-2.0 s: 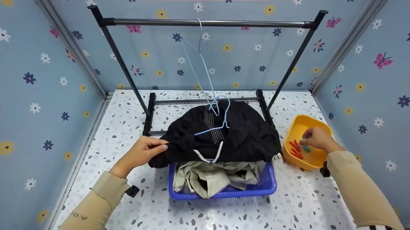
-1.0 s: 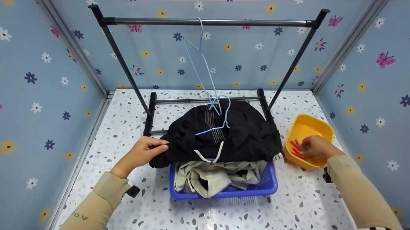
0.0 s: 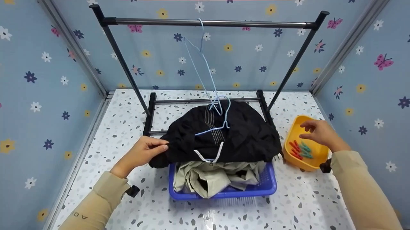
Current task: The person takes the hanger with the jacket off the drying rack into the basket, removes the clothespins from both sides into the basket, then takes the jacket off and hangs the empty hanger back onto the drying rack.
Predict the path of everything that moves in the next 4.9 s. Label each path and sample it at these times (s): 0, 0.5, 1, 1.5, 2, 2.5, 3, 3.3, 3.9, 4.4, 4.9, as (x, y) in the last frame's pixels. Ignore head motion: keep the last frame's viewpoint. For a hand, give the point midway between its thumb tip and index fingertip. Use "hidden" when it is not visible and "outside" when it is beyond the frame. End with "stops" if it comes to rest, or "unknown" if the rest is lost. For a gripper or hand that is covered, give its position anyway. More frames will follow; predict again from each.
left hand: (164, 144) (164, 144) (165, 143) (165, 144) (165, 144) (166, 143) (166, 143) (166, 143) (166, 144) (168, 143) (176, 144)
right hand: (294, 129) (289, 122) (282, 119) (271, 116) (256, 116) (243, 116) (232, 117) (227, 115) (218, 122) (217, 127) (216, 130)

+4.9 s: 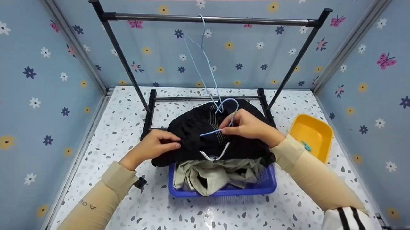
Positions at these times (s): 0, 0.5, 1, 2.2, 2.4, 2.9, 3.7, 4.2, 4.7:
light blue wire hanger: (221, 130) (223, 129) (231, 123) (221, 111) (218, 107) (211, 89) (212, 52) (243, 38) (263, 57)
right hand: (217, 128) (223, 125) (235, 119) (230, 104) (227, 100) (222, 81) (226, 42) (256, 22) (273, 40)

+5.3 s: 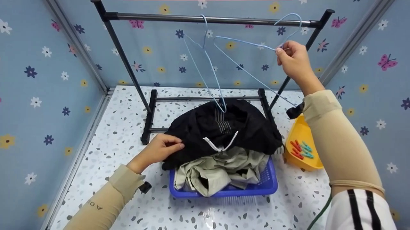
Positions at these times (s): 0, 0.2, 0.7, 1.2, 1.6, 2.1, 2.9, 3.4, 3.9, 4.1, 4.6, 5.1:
light blue wire hanger: (266, 63) (263, 61) (255, 58) (251, 65) (254, 65) stops
left hand: (179, 144) (180, 144) (179, 144) (179, 144) (180, 142) (179, 140) (177, 136) (168, 117) (169, 120) (170, 123) (169, 128) (166, 114)
right hand: (272, 47) (268, 44) (257, 43) (253, 51) (254, 52) (263, 59) (278, 80) (273, 101) (265, 114) (262, 117) (257, 120) (265, 107)

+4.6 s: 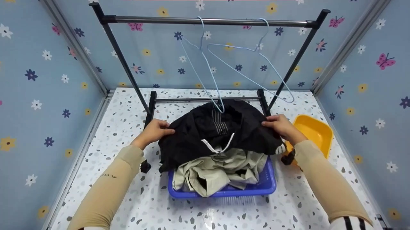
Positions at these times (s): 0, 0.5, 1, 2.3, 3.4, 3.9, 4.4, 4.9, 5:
black jacket with white trim: (219, 131) (219, 132) (218, 136) (218, 145) (220, 147) (219, 147) (219, 146) (217, 153) (217, 154)
left hand: (168, 129) (165, 115) (173, 109) (198, 157) (185, 119) (182, 121) (178, 111) (185, 138) (190, 147)
right hand: (256, 120) (263, 107) (251, 119) (229, 158) (244, 106) (235, 114) (235, 111) (230, 146) (229, 151)

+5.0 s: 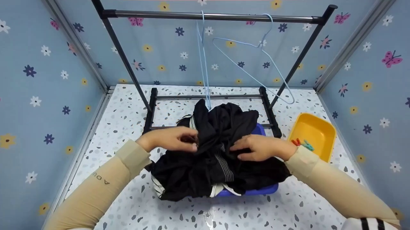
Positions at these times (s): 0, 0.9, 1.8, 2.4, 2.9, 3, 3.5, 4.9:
left hand: (191, 145) (198, 160) (200, 145) (205, 128) (206, 135) (205, 138) (189, 157) (197, 149)
right hand: (231, 150) (228, 114) (223, 152) (236, 109) (227, 119) (226, 123) (236, 151) (233, 142)

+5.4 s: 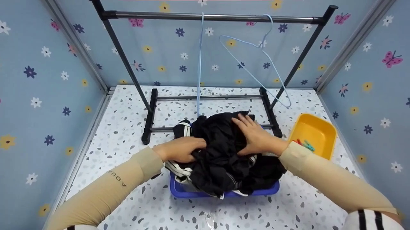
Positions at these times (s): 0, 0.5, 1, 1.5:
left hand: (197, 151) (203, 143) (201, 144) unknown
right hand: (230, 136) (231, 151) (233, 150) unknown

